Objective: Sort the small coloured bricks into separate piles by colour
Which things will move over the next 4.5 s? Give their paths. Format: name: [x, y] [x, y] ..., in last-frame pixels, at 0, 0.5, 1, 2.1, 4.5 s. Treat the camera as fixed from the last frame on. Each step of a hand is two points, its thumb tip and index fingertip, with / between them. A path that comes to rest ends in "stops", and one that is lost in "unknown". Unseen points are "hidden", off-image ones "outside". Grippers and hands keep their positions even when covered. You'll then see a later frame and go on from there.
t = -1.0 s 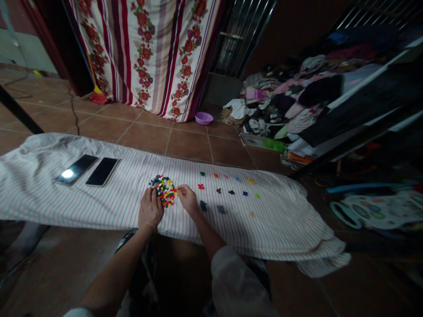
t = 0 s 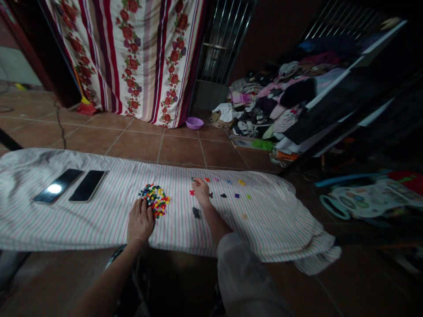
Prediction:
left hand: [150, 213]/[151, 206] [151, 212]/[150, 201] [150, 212]/[150, 204] [146, 210]/[147, 202] [151, 225]/[146, 207]
right hand: [195, 182]/[192, 180] [198, 181]/[195, 178] [197, 183]/[193, 179] [166, 213]/[160, 204] [172, 205]/[170, 205]

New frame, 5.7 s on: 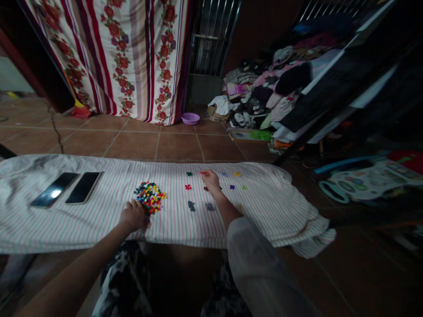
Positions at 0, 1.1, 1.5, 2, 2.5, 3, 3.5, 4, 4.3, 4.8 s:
right hand: [205, 175]/[203, 173] [209, 177]/[204, 173] [199, 177]/[194, 175] [166, 200]/[161, 198] [160, 205]/[156, 204] [160, 204]/[155, 201] [159, 206]/[154, 204] [155, 208]/[151, 207] stops

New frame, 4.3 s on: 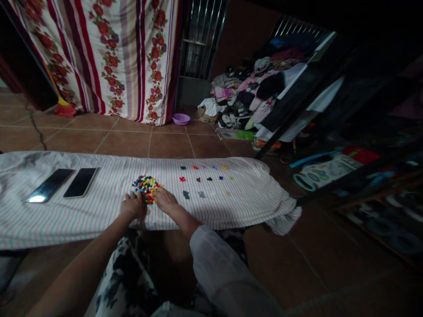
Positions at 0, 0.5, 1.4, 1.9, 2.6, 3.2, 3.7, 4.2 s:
small lime green brick: hidden hidden [152, 192] [156, 190] [164, 199] [186, 196] [203, 193] [234, 183]
right hand: [153, 197]/[151, 199] [152, 196]/[152, 198] [152, 196]/[152, 197] [155, 194]/[157, 192] [164, 200]/[165, 201] unknown

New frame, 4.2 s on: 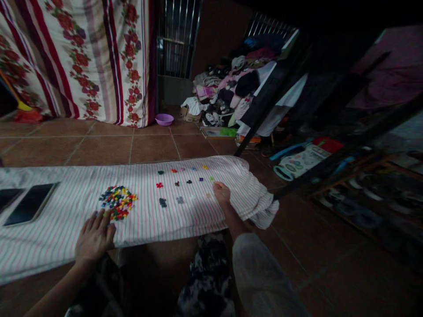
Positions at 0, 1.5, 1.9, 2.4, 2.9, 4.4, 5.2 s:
left hand: [112, 228]/[114, 212] [109, 224]/[110, 210] [111, 223]/[111, 209] [111, 223]/[111, 209] [114, 223]/[110, 209] [122, 219]/[114, 203] [125, 221]/[111, 204]

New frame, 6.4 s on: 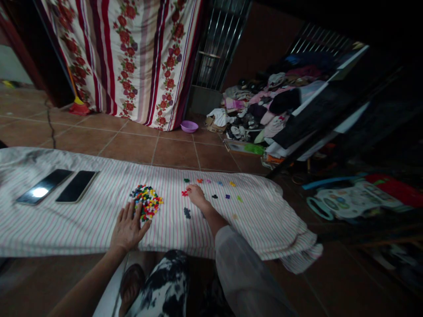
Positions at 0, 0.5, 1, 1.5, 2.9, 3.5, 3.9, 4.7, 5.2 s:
right hand: [190, 192]/[186, 191] [191, 192]/[185, 192] [191, 192]/[186, 192] [182, 191]/[184, 190] [200, 180]/[199, 177] [200, 181]/[198, 181] [196, 196]/[193, 197] [201, 198]/[198, 198] [202, 199]/[198, 198]

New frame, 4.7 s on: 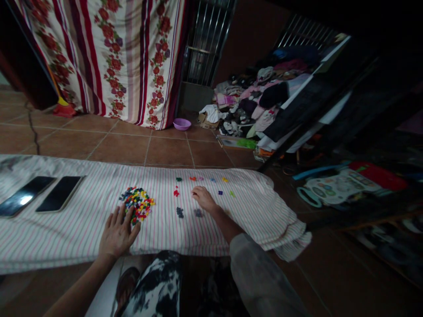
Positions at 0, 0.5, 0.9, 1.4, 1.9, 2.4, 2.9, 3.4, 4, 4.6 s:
small red brick: hidden hidden hidden hidden hidden hidden hidden hidden [148, 216] [178, 195]
left hand: [136, 225]/[135, 208] [136, 225]/[135, 209] [136, 225]/[132, 208] [137, 223]/[130, 207] [137, 223]/[131, 207] [136, 222]/[129, 207] [129, 220]/[127, 207] [128, 219]/[126, 208] [124, 215]/[125, 206] [127, 213]/[128, 208]
right hand: [194, 196]/[190, 196] [195, 197]/[191, 196] [189, 195]/[185, 194] [173, 195]/[166, 190] [181, 193]/[173, 190] [163, 206]/[157, 202] [150, 217]/[145, 214] [147, 217]/[144, 213] [151, 219]/[147, 215] [180, 197]/[176, 194]

